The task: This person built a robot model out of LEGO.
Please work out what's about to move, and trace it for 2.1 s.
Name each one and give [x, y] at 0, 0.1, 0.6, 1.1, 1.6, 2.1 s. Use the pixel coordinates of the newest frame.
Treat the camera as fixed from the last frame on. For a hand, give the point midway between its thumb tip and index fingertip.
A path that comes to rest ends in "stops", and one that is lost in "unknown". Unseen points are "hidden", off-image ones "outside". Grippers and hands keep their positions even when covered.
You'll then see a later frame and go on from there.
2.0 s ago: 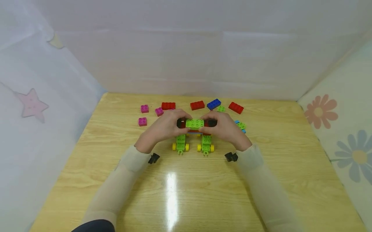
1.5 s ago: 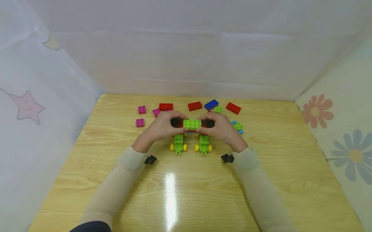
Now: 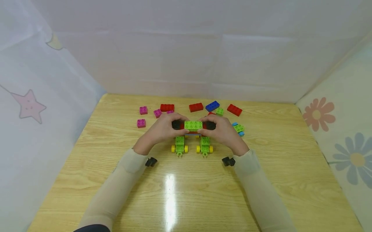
right hand: [193, 126] [194, 126] [202, 121] [216, 112] [215, 107] [211, 104]

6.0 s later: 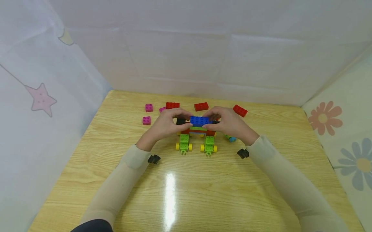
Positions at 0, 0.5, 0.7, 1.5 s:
left hand: [188, 121] [187, 123] [187, 122] [176, 115]

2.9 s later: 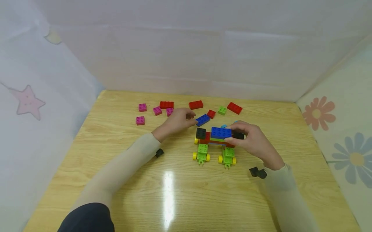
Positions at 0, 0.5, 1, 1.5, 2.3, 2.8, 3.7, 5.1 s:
LEGO robot assembly with yellow wheels: [217, 142] [218, 142] [218, 142] [217, 141] [196, 131] [191, 131] stops
lime green 2x4 brick: [219, 140] [219, 140] [219, 140] [219, 137] [196, 127] [191, 126] stops
blue 2x4 brick: [221, 133] [222, 133] [222, 133] [221, 130] [198, 120] [191, 119] [191, 123] [191, 124]
blue 2x4 brick: [202, 120] [202, 119] [201, 120] [194, 114] [182, 103] [185, 108] [192, 115] [192, 117]
left hand: [192, 119] [194, 123] [192, 123] [184, 117] [171, 105] [174, 109] [181, 116] [181, 118]
right hand: [220, 135] [220, 136] [220, 135] [220, 133] [197, 121] [191, 119] [194, 115] [193, 117]

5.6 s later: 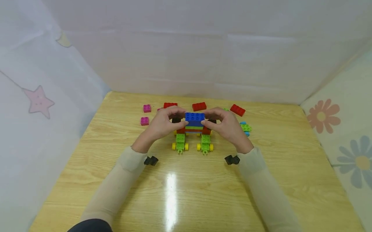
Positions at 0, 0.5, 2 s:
blue 2x4 brick: [195, 117] [194, 119] [196, 125]
left hand: [184, 119] [183, 120] [183, 127]
right hand: [197, 118] [210, 119] [237, 109]

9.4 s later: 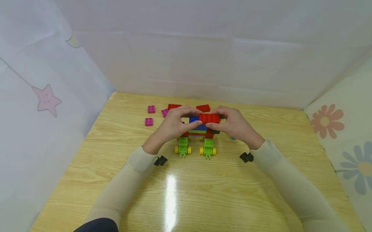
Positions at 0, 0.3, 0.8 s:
left hand: [197, 119] [194, 117] [170, 101]

